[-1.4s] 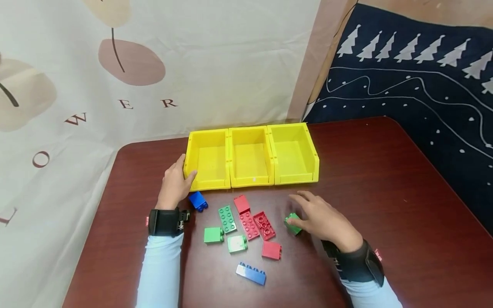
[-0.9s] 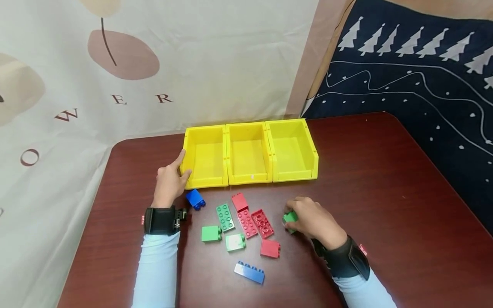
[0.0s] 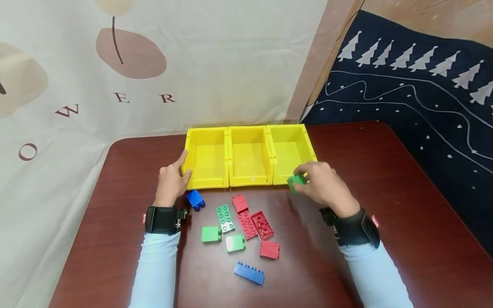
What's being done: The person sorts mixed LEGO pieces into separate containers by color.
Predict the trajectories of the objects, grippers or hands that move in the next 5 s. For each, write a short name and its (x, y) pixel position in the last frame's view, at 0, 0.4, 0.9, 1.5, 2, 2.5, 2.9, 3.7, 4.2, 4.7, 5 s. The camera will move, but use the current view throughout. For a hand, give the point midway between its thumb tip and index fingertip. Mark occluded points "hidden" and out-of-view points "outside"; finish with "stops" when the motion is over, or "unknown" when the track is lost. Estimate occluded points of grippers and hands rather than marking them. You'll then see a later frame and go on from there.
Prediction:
green square brick: (297, 181) (289, 149) (281, 142) (281, 152) stops
right hand: (295, 181) (288, 145) (280, 137) (279, 147) (278, 143) (273, 150) (249, 201) (229, 251) (231, 252) (232, 248) (231, 248)

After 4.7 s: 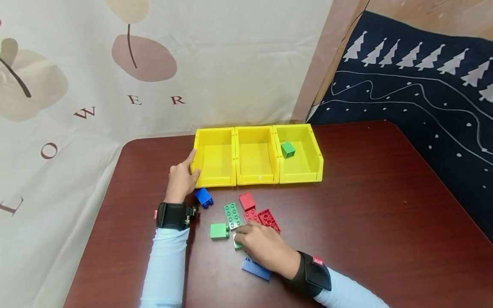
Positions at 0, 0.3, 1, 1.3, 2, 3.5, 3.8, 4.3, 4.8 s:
green square brick: (240, 242) (239, 243) (246, 221) (262, 187) (280, 142) (287, 143) stops
right hand: (239, 245) (239, 244) (248, 228) (263, 197) (283, 142) (290, 141) (291, 143) (291, 144) (291, 140)

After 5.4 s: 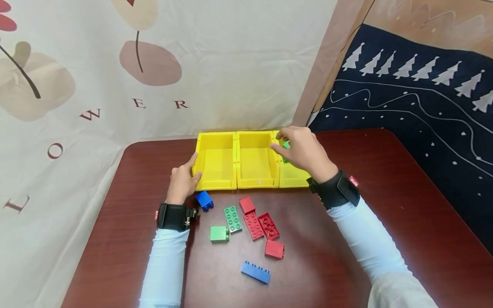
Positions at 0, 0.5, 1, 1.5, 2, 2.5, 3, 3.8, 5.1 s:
green square brick: (220, 234) (220, 234) (220, 234) (217, 234) (216, 236) (216, 237) (231, 206) (284, 155) (294, 170)
right hand: (275, 144) (239, 190) (220, 224) (215, 232) (214, 236) (215, 237) (230, 212) (285, 156) (295, 169)

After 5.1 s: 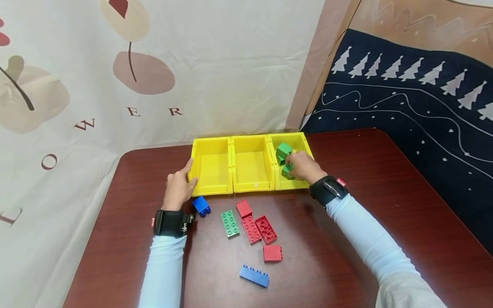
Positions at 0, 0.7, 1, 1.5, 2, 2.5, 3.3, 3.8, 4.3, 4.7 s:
flat green studded plate: (230, 223) (230, 223) (230, 223) (230, 223) (230, 223) (224, 217) (222, 217) (223, 216) (227, 213) (250, 175)
right hand: (290, 171) (290, 172) (289, 169) (257, 181) (225, 225) (225, 231) (223, 229) (223, 229) (227, 220) (246, 184)

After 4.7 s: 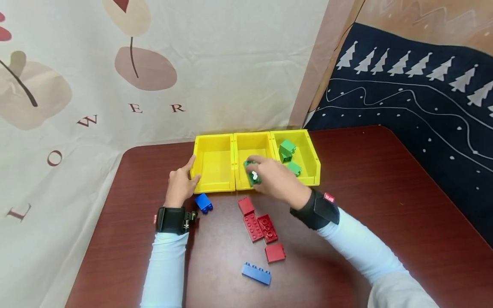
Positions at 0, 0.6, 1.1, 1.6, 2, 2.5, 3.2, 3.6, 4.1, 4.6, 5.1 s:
flat green studded plate: (253, 173) (290, 154) (294, 159) stops
right hand: (248, 181) (286, 159) (294, 161) (293, 167) (292, 167) (292, 164) (284, 200) (275, 242) (273, 259) stops

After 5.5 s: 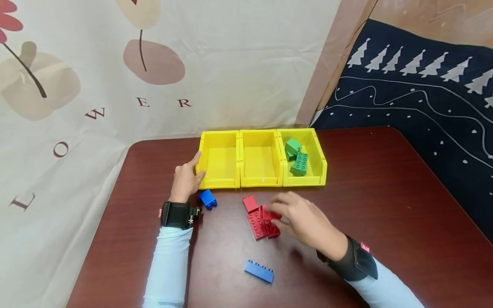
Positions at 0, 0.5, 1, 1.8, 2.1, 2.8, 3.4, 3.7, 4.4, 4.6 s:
red square brick: (270, 213) (262, 164) (252, 149) (249, 155) (250, 158) stops
right hand: (270, 220) (260, 167) (251, 150) (253, 155) (253, 158) (252, 157) (260, 200) (265, 225) (271, 232) (270, 232)

